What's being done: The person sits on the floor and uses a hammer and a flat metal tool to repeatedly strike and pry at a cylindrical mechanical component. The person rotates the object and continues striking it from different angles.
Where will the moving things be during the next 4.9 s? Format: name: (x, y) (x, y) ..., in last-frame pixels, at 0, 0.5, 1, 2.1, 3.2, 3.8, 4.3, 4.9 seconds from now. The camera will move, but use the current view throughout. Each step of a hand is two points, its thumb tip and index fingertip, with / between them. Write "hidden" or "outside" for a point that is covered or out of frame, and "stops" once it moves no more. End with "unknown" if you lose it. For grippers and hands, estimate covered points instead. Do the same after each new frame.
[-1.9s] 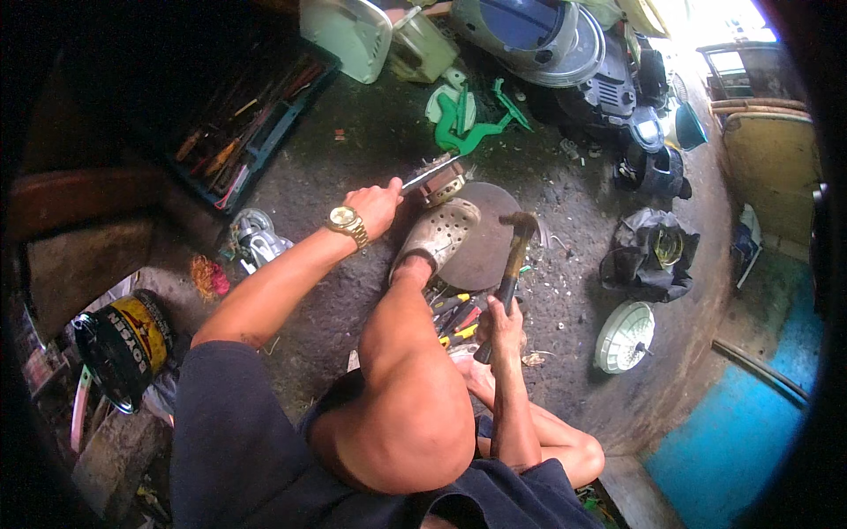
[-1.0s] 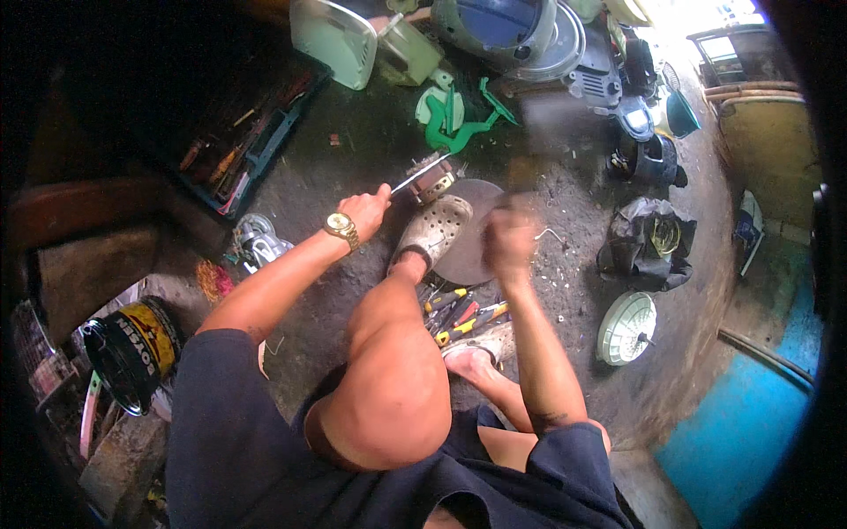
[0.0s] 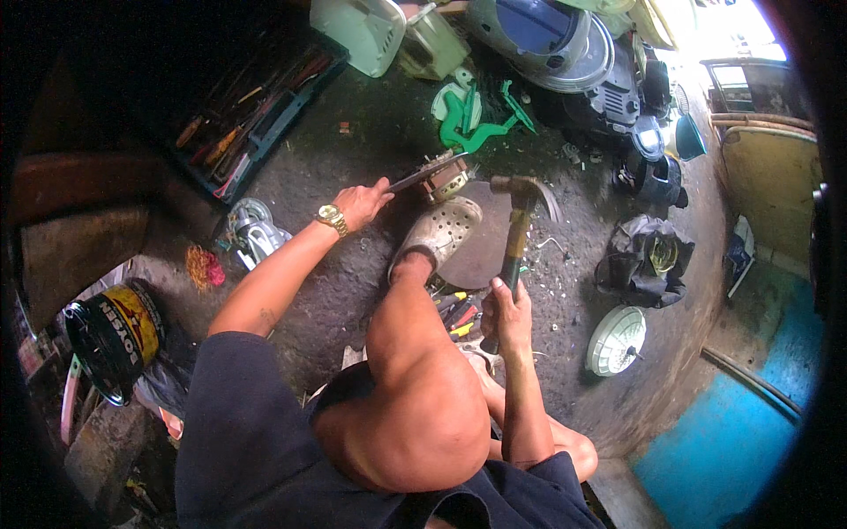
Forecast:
claw hammer with yellow and black handle: (515, 243) (495, 226) (507, 250) (565, 172) (524, 165) (539, 167) (494, 202) (519, 260)
left hand: (389, 197)/(380, 189) (384, 191)/(375, 186) (403, 188)/(392, 182) (404, 194)/(392, 188) (402, 207)/(392, 202) (401, 200)/(392, 196) (402, 207)/(392, 203) (402, 197)/(390, 192)
right hand: (496, 280)/(497, 288) (487, 264)/(487, 263) (491, 283)/(488, 281) (547, 209)/(534, 217) (517, 209)/(519, 213) (526, 210)/(525, 221) (488, 238)/(494, 243) (502, 288)/(503, 297)

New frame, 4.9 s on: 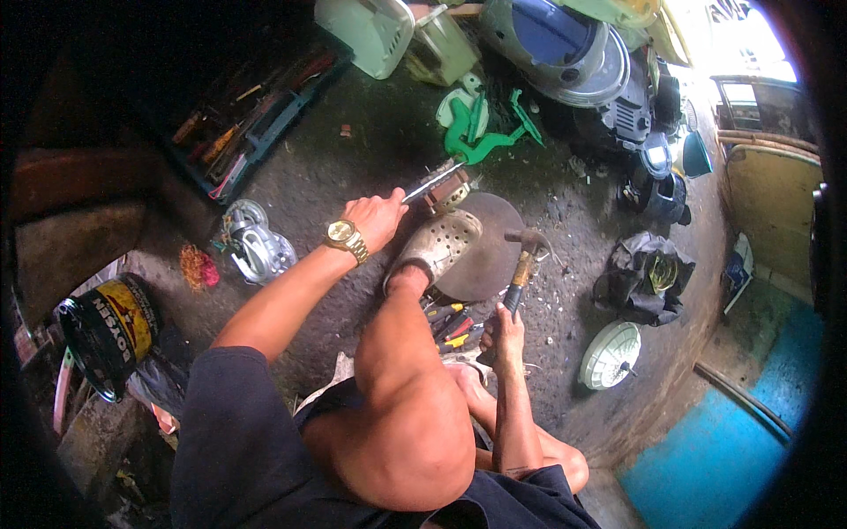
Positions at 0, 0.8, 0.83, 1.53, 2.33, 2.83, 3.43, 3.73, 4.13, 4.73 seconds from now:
claw hammer with yellow and black handle: (520, 278) (478, 240) (485, 254) (546, 254) (546, 254) (546, 254) (534, 260) (534, 258) (549, 259) (559, 179)
large steel knife blade: (429, 185) (428, 184) (428, 176) (390, 169) (389, 163) (398, 164) (413, 183) (441, 183) (426, 144) (445, 143)
left hand: (403, 206)/(392, 201) (400, 210)/(389, 205) (399, 207)/(387, 202) (387, 184)/(385, 188) (394, 177)/(395, 177) (402, 176)/(402, 183) (385, 203)/(375, 202) (408, 199)/(396, 193) (425, 173)/(413, 169) (461, 171)/(443, 164)
right hand: (501, 304)/(501, 312) (478, 274)/(483, 273) (477, 282)/(484, 281) (477, 170)/(475, 168) (439, 220)/(455, 195) (463, 218)/(469, 197) (524, 274)/(537, 270) (519, 269)/(537, 266) (532, 269)/(546, 264) (539, 198)/(554, 156)

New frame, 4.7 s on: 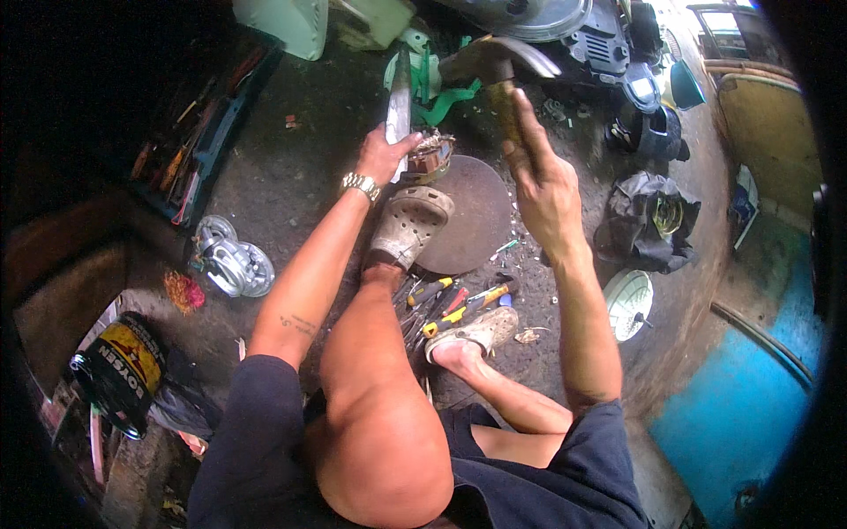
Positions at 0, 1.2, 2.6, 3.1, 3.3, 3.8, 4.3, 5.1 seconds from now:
claw hammer with yellow and black handle: (511, 130) (514, 176) (550, 221) (508, 223) (699, 288) (546, 207) (476, 220) (527, 197)
large steel knife blade: (398, 111) (405, 110) (404, 159) (406, 161) (399, 162) (396, 162) (391, 157) (396, 155)
cylindrical electric motor stator: (426, 157) (429, 156) (407, 160) stops
left hand: (420, 138)/(402, 133) (417, 137)/(402, 134) (366, 180)/(358, 174) (365, 181)/(359, 175) (361, 184)/(353, 179) (358, 188)/(348, 180) (359, 175)/(352, 166) (358, 180)/(354, 171)
right hand: (502, 155)/(510, 103) (510, 194)/(517, 158) (523, 235)/(558, 199) (496, 231)/(507, 221) (636, 276)/(649, 233) (514, 220)/(522, 215) (459, 235)/(472, 217) (504, 224)/(512, 208)

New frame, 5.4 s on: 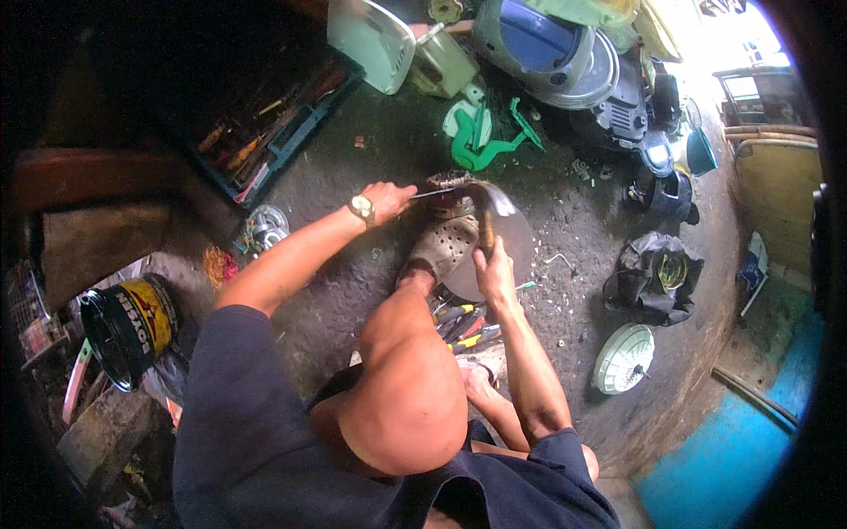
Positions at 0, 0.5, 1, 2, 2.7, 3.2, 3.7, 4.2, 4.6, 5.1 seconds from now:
claw hammer with yellow and black handle: (487, 238) (489, 235) (527, 287) (532, 276) stops
large steel knife blade: (433, 193) (441, 190) (434, 152) (404, 174) (498, 160) (509, 171) (518, 176) (513, 176) (442, 143) (412, 155)
cylindrical electric motor stator: (450, 194) (450, 194) (450, 194) (455, 194) (511, 219) (512, 226) (506, 223) (508, 219) (473, 183) (440, 191)
left hand: (409, 202)/(407, 194) (409, 205)/(406, 197) (403, 179)/(390, 174) (413, 179)/(414, 184) (493, 189)/(491, 186) (498, 202)/(493, 198) (500, 200)/(485, 200) (496, 194)/(482, 192) (439, 164)/(439, 176) (412, 172)/(402, 182)
right hand: (490, 248)/(503, 240) (486, 251)/(499, 245) (515, 295)/(530, 292) (442, 217)/(487, 176) (486, 239)/(542, 228) (492, 243)/(543, 234) (490, 244)/(538, 231) (488, 243)/(540, 226) (475, 216)/(514, 167) (434, 217)/(463, 176)

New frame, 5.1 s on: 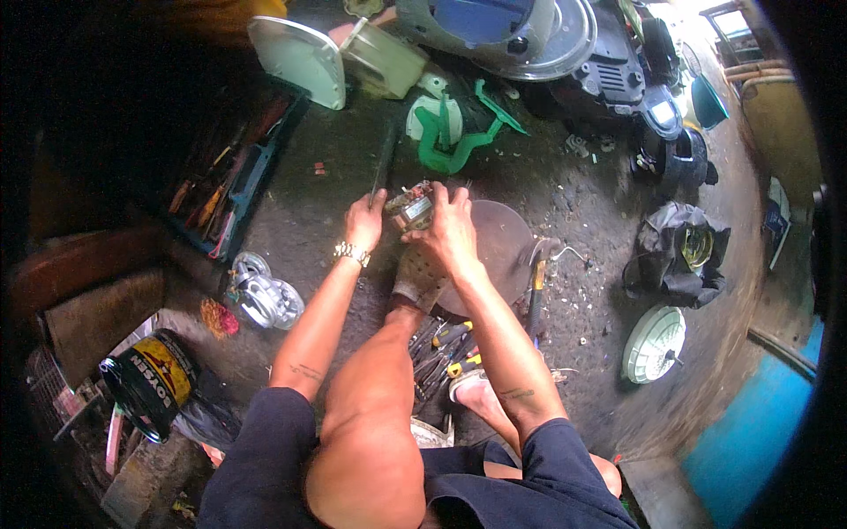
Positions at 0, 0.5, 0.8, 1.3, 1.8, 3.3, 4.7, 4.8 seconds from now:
claw hammer with yellow and black handle: (539, 282) (539, 282) (534, 262) (549, 292) (558, 279) (546, 260) (563, 228) (455, 234)
large steel knife blade: (383, 169) (397, 184) (404, 184) (413, 198) (418, 197) (408, 196) (411, 204) (397, 208)
left hand: (384, 189)/(379, 200) (370, 213)/(357, 212) (371, 206)/(357, 200) (378, 213)/(366, 209) (381, 221)/(369, 218) (380, 221)/(367, 217) (382, 229)/(372, 225) (379, 228)/(369, 223)
right hand: (415, 237)/(439, 185) (425, 230)/(455, 180) (523, 260)/(537, 244) (533, 304)/(559, 295) (544, 301)/(549, 298) (523, 301)/(530, 296) (495, 260)/(506, 249) (461, 267)/(476, 258)

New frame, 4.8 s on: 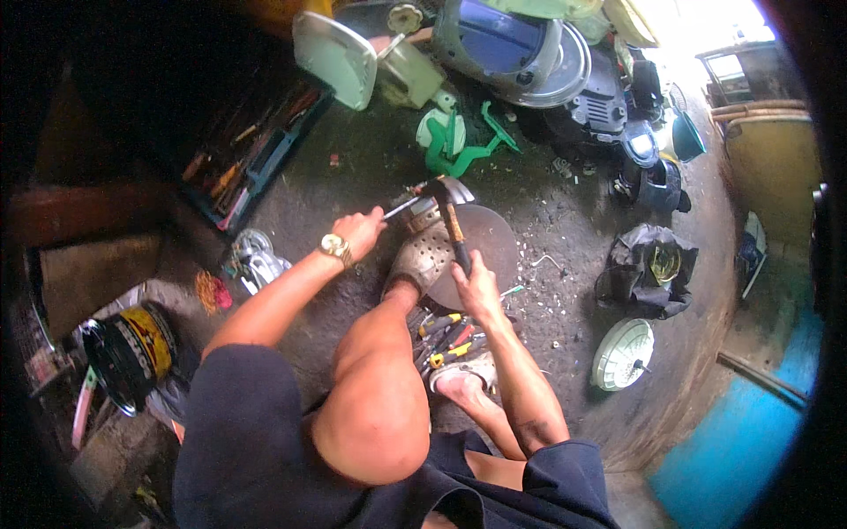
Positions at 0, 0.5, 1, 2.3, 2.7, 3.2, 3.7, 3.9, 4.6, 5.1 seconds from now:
claw hammer with yellow and black handle: (454, 233) (478, 270) (496, 290) (514, 271) (514, 271) (514, 271) (514, 271) (514, 271) (528, 278) (542, 292)
large steel knife blade: (401, 208) (411, 192) (416, 197) (415, 176) (441, 170) (385, 187) (383, 189) (391, 186) (406, 206) (408, 209)
cylindrical electric motor stator: (422, 212) (422, 212) (422, 212) (458, 204) (468, 209) (434, 203) (426, 208) stops
left hand: (383, 224)/(374, 219) (384, 205)/(380, 199) (392, 210)/(383, 202) (419, 202)/(421, 213) (437, 195)/(432, 204) (389, 198)/(388, 207) (388, 196)/(386, 205) (394, 197)/(387, 207) (377, 228)/(367, 224) (380, 227)/(371, 223)
right hand: (455, 264)/(467, 259) (471, 300)/(474, 305) (490, 314)/(504, 311) (464, 238)/(485, 207) (464, 237)/(487, 213) (421, 232)/(423, 202) (436, 198)/(447, 183) (438, 208)/(447, 195) (526, 271)/(551, 264) (533, 306)/(548, 299)

